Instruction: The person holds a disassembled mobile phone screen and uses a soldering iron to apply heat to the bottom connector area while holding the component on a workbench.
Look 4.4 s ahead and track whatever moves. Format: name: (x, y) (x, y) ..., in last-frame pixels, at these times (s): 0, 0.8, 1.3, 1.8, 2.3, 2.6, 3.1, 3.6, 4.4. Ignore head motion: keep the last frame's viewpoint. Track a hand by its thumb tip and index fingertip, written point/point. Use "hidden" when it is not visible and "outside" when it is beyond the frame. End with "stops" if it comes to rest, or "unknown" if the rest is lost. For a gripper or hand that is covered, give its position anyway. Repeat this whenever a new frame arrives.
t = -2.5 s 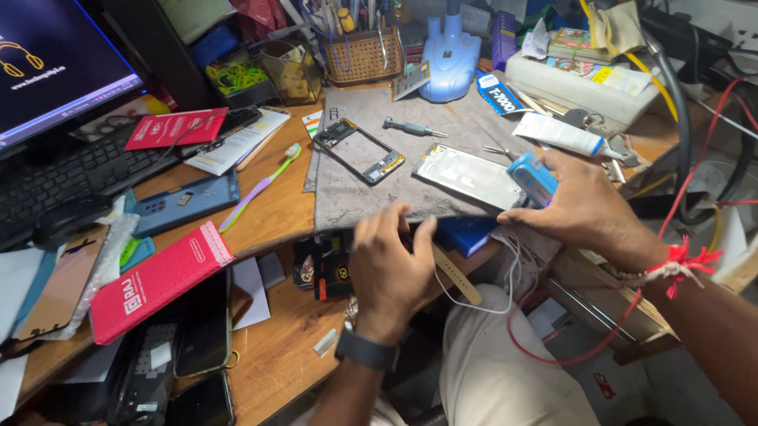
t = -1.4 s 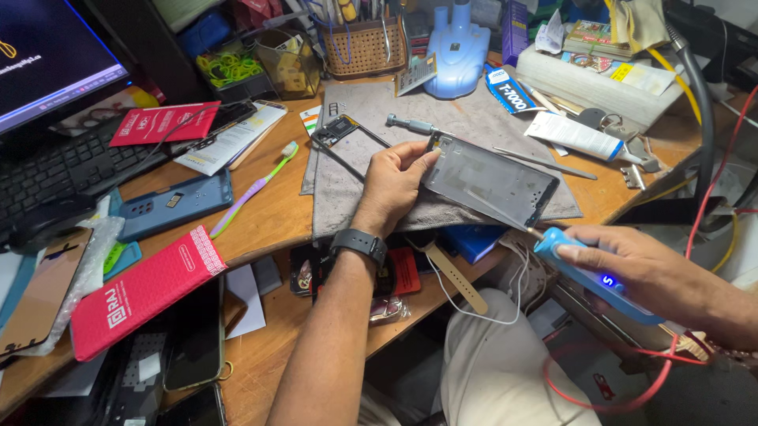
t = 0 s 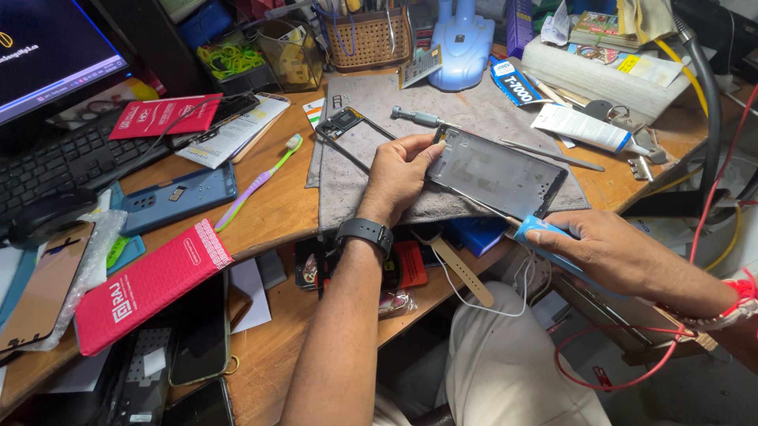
blue soldering iron tool: (566, 253) (558, 271) (561, 271) (564, 259) (564, 258) (565, 259) (569, 254) (612, 272) (640, 333)
left hand: (440, 148)/(446, 141) (440, 147)/(445, 141) (440, 147)/(446, 140) (442, 146)/(447, 139) (442, 146)/(447, 139) (441, 146)/(447, 139) (442, 146)/(448, 138) (442, 146)/(447, 137) (525, 284)/(534, 265)
right hand: (527, 233)/(541, 248) (527, 252)/(537, 272) (531, 251)/(542, 269) (534, 246)/(552, 263) (532, 245)/(553, 264) (532, 247)/(550, 263) (533, 246)/(554, 259) (585, 274)/(599, 266) (610, 341)/(617, 325)

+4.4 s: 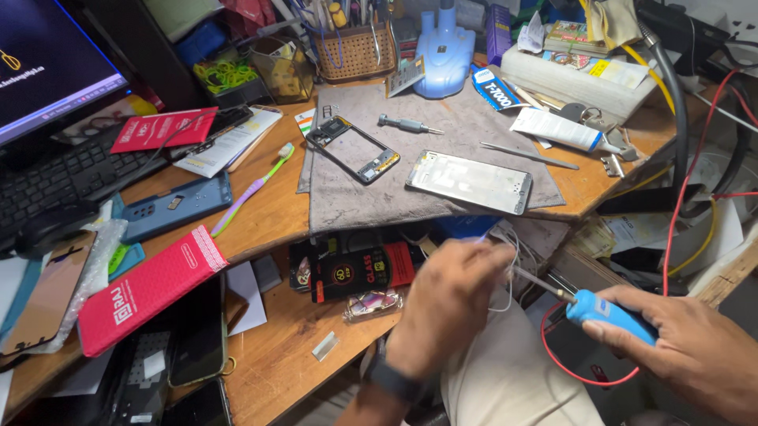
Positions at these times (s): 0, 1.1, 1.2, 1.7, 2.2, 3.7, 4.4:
phone screen assembly: (469, 182) (469, 182) (469, 182) (469, 182) (469, 182) (491, 190) (499, 162)
blue soldering iron tool: (616, 322) (701, 358) (693, 344) (617, 391) (589, 413) (585, 176) (597, 148)
left hand: (500, 274)/(507, 256) (399, 395)/(395, 392) (411, 381)/(407, 378) (523, 322)/(514, 297) (529, 295)/(543, 287) (404, 140)/(418, 166) (400, 129)/(442, 153)
right hand: (588, 330)/(596, 316) (681, 364)/(667, 342) (680, 349)/(670, 330) (628, 371)/(594, 365) (614, 392)/(560, 407) (545, 225)/(548, 160) (553, 199)/(554, 143)

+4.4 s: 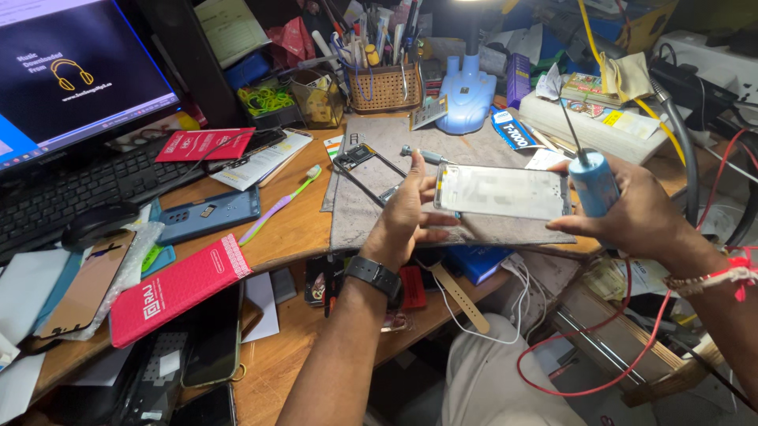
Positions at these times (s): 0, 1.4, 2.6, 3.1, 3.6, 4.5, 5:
phone screen assembly: (502, 193) (502, 194) (471, 195) (471, 195) (472, 194) (471, 193) (461, 171)
blue soldering iron tool: (595, 186) (594, 181) (537, 338) (515, 322) (502, 328) (483, 332) (493, 325)
left hand: (413, 156)/(450, 181) (415, 164)/(467, 181) (410, 170)/(449, 171) (409, 172)/(449, 171) (409, 171)/(450, 170) (410, 172)/(447, 170) (407, 176)/(433, 159)
right hand: (552, 231)/(555, 178) (553, 229)/(549, 162) (532, 294)/(504, 310) (491, 289)/(479, 299) (486, 291)/(476, 309) (474, 295)/(459, 310) (483, 286)/(469, 302)

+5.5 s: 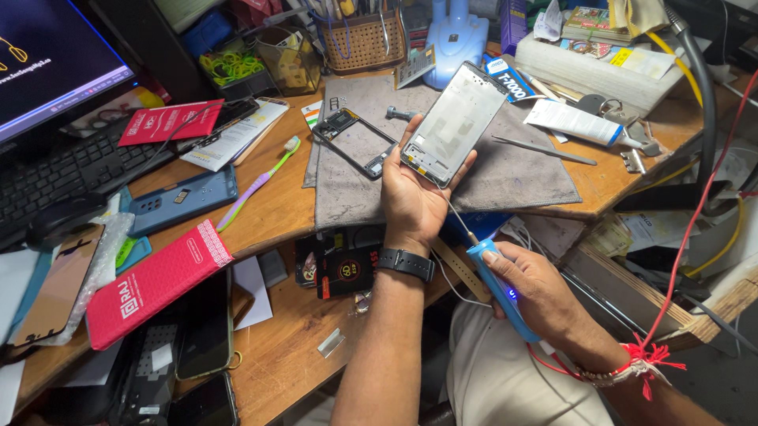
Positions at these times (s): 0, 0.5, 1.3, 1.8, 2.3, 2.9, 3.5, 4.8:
blue soldering iron tool: (505, 291) (496, 281) (494, 275) (509, 274) (499, 268) (496, 267) (486, 262) (502, 262)
right hand: (489, 253)/(474, 270) (481, 243)/(472, 263) (476, 235)/(465, 256) (490, 236)/(483, 259) (478, 231)/(469, 255) (476, 229)/(468, 253) (467, 225)/(457, 248) (490, 223)/(476, 241)

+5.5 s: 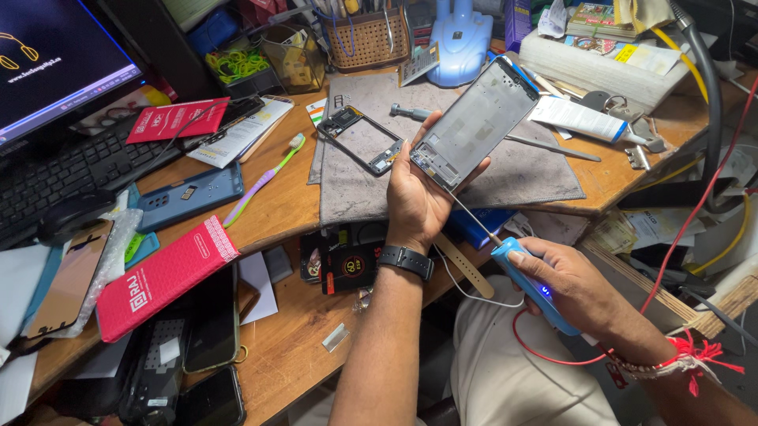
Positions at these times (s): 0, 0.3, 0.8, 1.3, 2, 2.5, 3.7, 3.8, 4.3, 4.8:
blue soldering iron tool: (537, 286) (531, 284) (528, 284) (521, 279) (510, 275) (505, 272) (488, 258) (486, 258) (502, 260) (546, 275)
right hand: (515, 256)/(504, 270) (511, 254)/(494, 263) (508, 255)/(490, 257) (499, 249)/(485, 255) (489, 245)/(476, 252) (486, 240)/(472, 247) (467, 227)/(453, 234) (467, 226)/(454, 236) (493, 227)/(472, 230) (522, 253)/(519, 254)

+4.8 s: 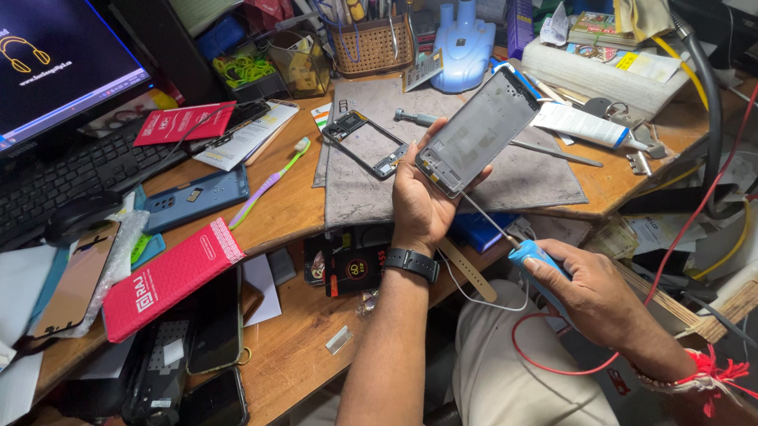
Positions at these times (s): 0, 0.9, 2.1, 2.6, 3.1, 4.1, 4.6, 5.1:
phone screen assembly: (478, 131) (475, 132) (476, 128) (474, 127) (496, 146) (460, 137) (435, 127) (434, 127)
blue soldering iron tool: (547, 279) (528, 276) (520, 278) (507, 273) (551, 167) (583, 227) (507, 294) (500, 295)
left hand: (409, 143)/(443, 119) (408, 143)/(443, 119) (404, 146)/(441, 118) (402, 144)/(438, 117) (426, 162)/(459, 140) (404, 128)/(474, 113) (369, 130)/(442, 100) (365, 137)/(442, 105)
right hand: (524, 257)/(521, 258) (513, 258)/(510, 256) (500, 254)/(494, 253) (491, 248)/(484, 237) (526, 141)/(533, 146) (593, 179)/(558, 191) (497, 259)/(481, 273) (490, 258)/(475, 277)

